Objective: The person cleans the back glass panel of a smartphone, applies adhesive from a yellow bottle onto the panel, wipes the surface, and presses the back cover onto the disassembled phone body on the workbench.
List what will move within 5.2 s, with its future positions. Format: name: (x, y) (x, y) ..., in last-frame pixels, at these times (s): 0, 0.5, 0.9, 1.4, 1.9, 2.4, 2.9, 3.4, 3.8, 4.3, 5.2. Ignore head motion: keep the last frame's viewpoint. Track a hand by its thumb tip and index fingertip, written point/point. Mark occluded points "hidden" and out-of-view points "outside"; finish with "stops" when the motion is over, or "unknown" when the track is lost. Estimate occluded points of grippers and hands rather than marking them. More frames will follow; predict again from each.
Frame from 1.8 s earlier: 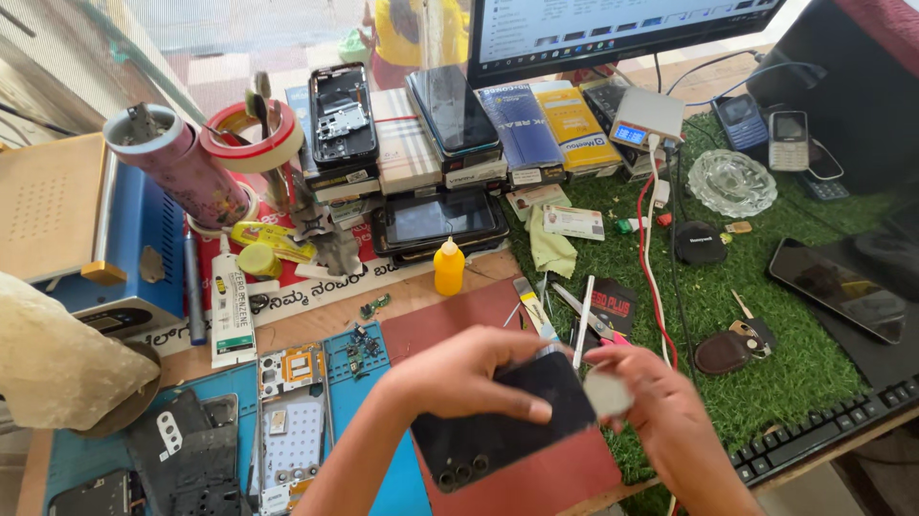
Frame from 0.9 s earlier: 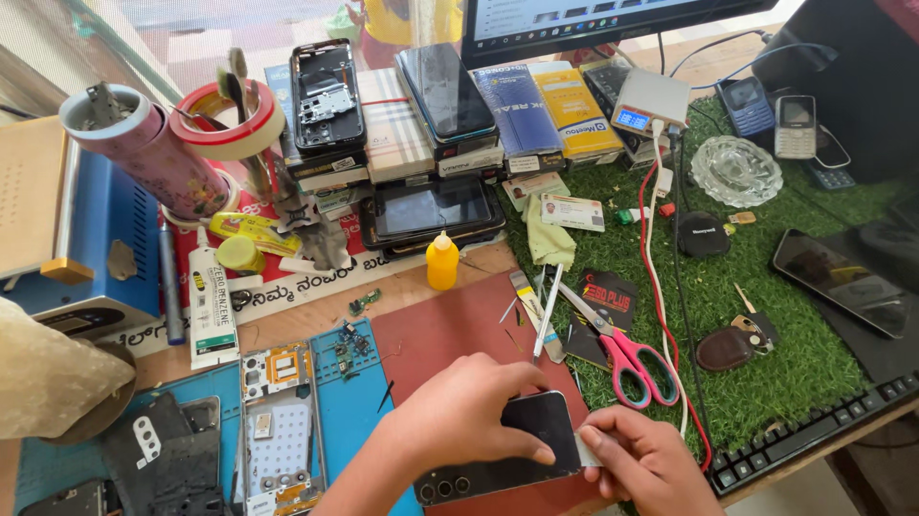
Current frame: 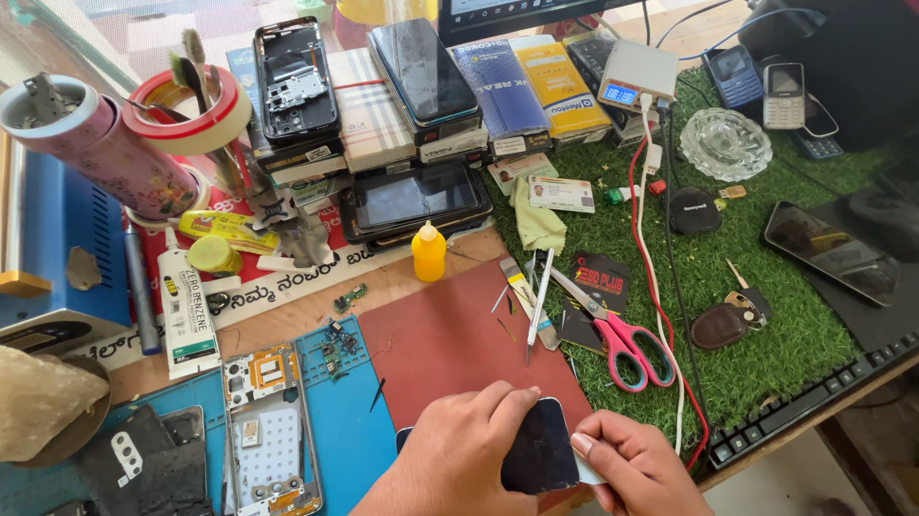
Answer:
dark blue smartphone: (517, 450) (524, 457) (523, 455) (533, 464) (527, 461) (524, 460) (524, 455) (525, 455) (525, 456) (524, 463) (525, 465)
thin pale plastic pry card: (587, 466) (591, 465) (592, 466) (589, 464) (589, 455) (582, 448) (579, 440) (579, 440) (580, 444) (582, 458) (582, 450)
left hand: (529, 490)/(532, 396) (552, 500)/(537, 400) (547, 497)/(532, 397) (557, 506)/(537, 404) (563, 500)/(536, 400) (552, 499)/(533, 401) (532, 489)/(522, 396) (541, 494)/(526, 396) (535, 491)/(522, 398) (548, 501)/(532, 403) (549, 499)/(532, 403)

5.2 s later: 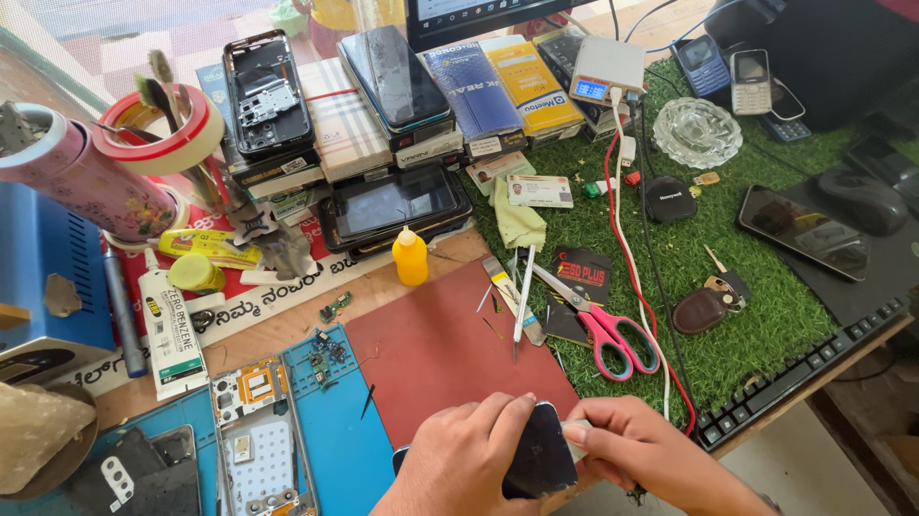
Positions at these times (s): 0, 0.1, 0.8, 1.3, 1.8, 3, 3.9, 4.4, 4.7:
dark blue smartphone: (520, 459) (520, 459) (522, 459) (527, 460) (528, 464) (472, 426) (465, 423) (442, 404) (440, 409)
thin pale plastic pry card: (576, 440) (576, 441) (574, 442) (575, 439) (576, 443) (561, 446) (566, 445) (564, 412) (561, 419)
left hand: (546, 490)/(524, 397) (542, 490)/(526, 397) (549, 490)/(526, 400) (541, 504)/(528, 403) (551, 498)/(533, 405) (495, 474)/(538, 416) (498, 470)/(543, 411) (518, 424)/(537, 385) (512, 424)/(530, 384)
right hand: (571, 430)/(568, 453) (574, 431)/(568, 452) (571, 425)/(566, 446) (569, 420)/(566, 442) (570, 423)/(573, 449) (568, 425)/(571, 450) (568, 423)/(576, 430) (563, 414)/(568, 399) (581, 420)/(574, 403)

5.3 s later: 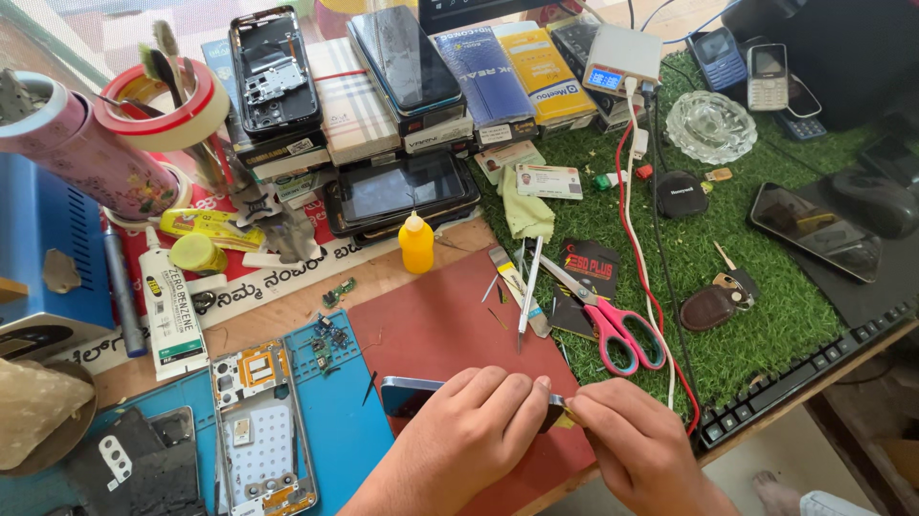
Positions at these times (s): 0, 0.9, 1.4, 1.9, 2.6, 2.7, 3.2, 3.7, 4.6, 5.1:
dark blue smartphone: (442, 401) (444, 396) (444, 393) (446, 398) (478, 392) (472, 393) (436, 383) (421, 375) (413, 377) (408, 375)
thin pale plastic pry card: (566, 416) (568, 420) (574, 413) (572, 411) (570, 383) (567, 384) (537, 431) (516, 428) (502, 436) (500, 426)
left hand: (522, 417)/(534, 386) (525, 421)/(540, 379) (514, 425)/(536, 382) (536, 418)/(539, 386) (486, 403)/(427, 310) (430, 359)/(365, 303) (451, 382)/(448, 328) (432, 362)/(437, 324) (408, 352)/(430, 326) (417, 357)/(426, 324)
right hand: (586, 421)/(577, 399) (581, 412)/(574, 396) (581, 407)/(578, 392) (584, 404)/(584, 388) (554, 403)/(551, 361) (552, 400)/(551, 357) (530, 426)/(529, 371) (554, 435)/(557, 413) (498, 475)/(506, 398) (490, 495)/(498, 419)

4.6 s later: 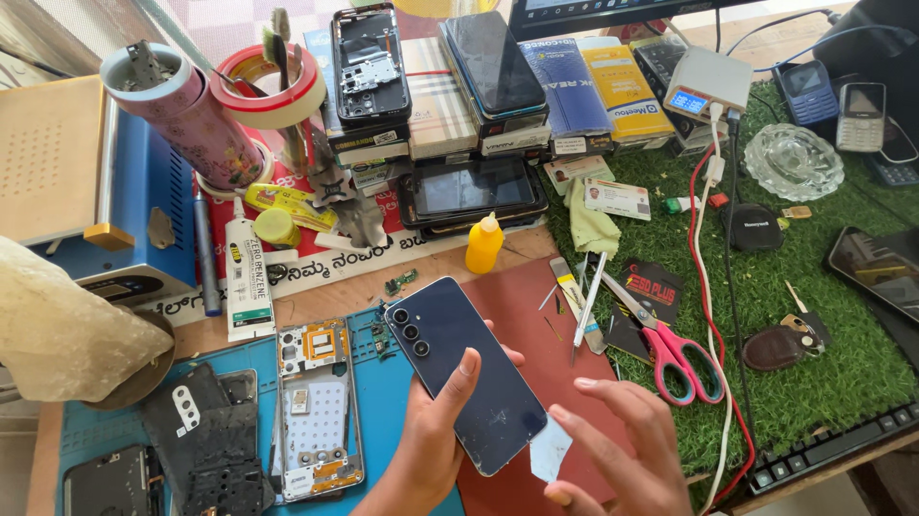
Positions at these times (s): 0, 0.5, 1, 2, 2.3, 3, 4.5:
thin pale plastic pry card: (550, 447) (549, 436) (546, 422) (549, 438) (549, 433) (543, 415) (543, 431)
left hand: (467, 351)/(485, 328) (476, 356)/(482, 325) (471, 354)/(474, 317) (442, 342)/(478, 321) (427, 339)/(476, 324) (424, 341)/(469, 331) (419, 345)/(471, 319)
right hand: (543, 485)/(558, 410) (532, 504)/(545, 429) (539, 509)/(542, 440) (594, 431)/(592, 410) (581, 426)/(580, 415) (509, 478)/(519, 440) (598, 419)/(611, 419)

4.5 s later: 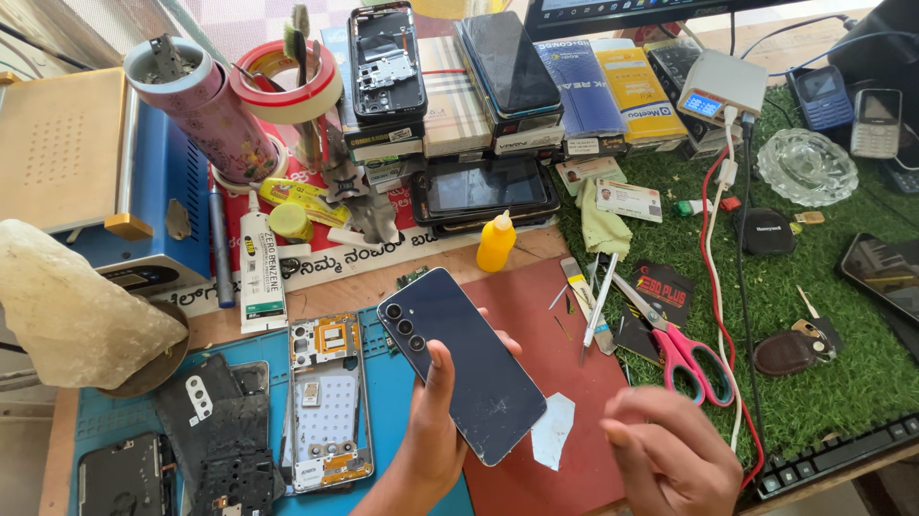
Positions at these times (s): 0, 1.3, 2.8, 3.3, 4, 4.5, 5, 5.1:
yellow squeeze bottle: (495, 244) (594, 258) (656, 480) (653, 476) (648, 468) (647, 462) stops
right hand: (606, 420)/(620, 420) (590, 286)/(590, 238) (641, 487)/(662, 438) (638, 487)/(662, 435) (631, 478)/(656, 427) (632, 471)/(655, 422) (631, 466)/(654, 418) (637, 470)/(658, 423)

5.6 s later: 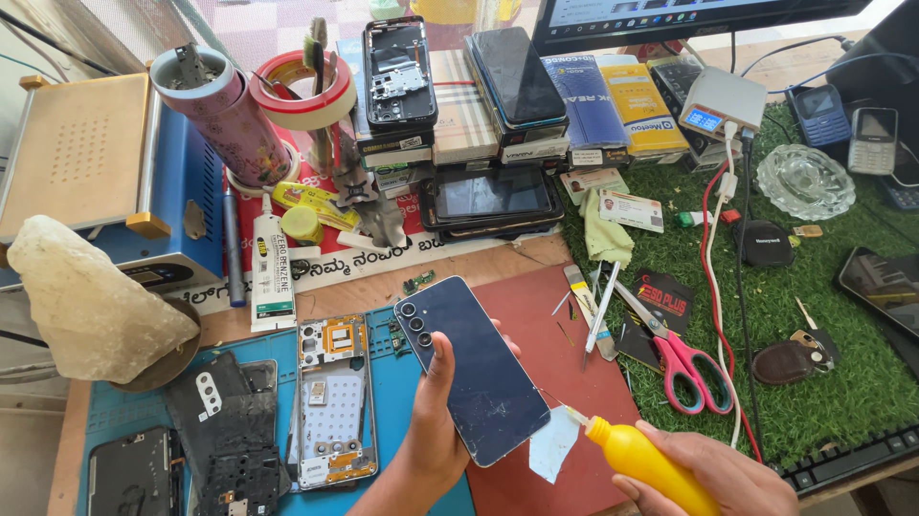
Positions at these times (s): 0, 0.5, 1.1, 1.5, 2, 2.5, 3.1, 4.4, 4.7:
dark blue smartphone: (472, 371) (472, 371) (474, 370) (474, 368) (469, 369) (472, 379) (475, 386) (487, 396) (493, 400)
thin pale plastic pry card: (553, 443) (552, 444) (552, 439) (553, 437) (547, 441) (549, 467) (554, 468) (562, 471) (568, 469)
yellow squeeze bottle: (643, 462) (638, 453) (539, 264) (494, 245) stops
left hand: (434, 334)/(492, 328) (433, 333)/(492, 329) (438, 328)/(492, 328) (438, 329)/(494, 327) (437, 336)/(493, 326) (449, 351)/(506, 340) (472, 359)/(509, 359) (461, 355)/(523, 371) (491, 363)/(530, 381)
right hand: (625, 468)/(649, 420) (624, 465)/(648, 420) (538, 283)/(540, 245) (487, 259)/(493, 226) (565, 426)/(552, 431) (564, 433)/(552, 451) (560, 428)/(550, 453) (574, 439)/(565, 461) (575, 433)/(563, 451)

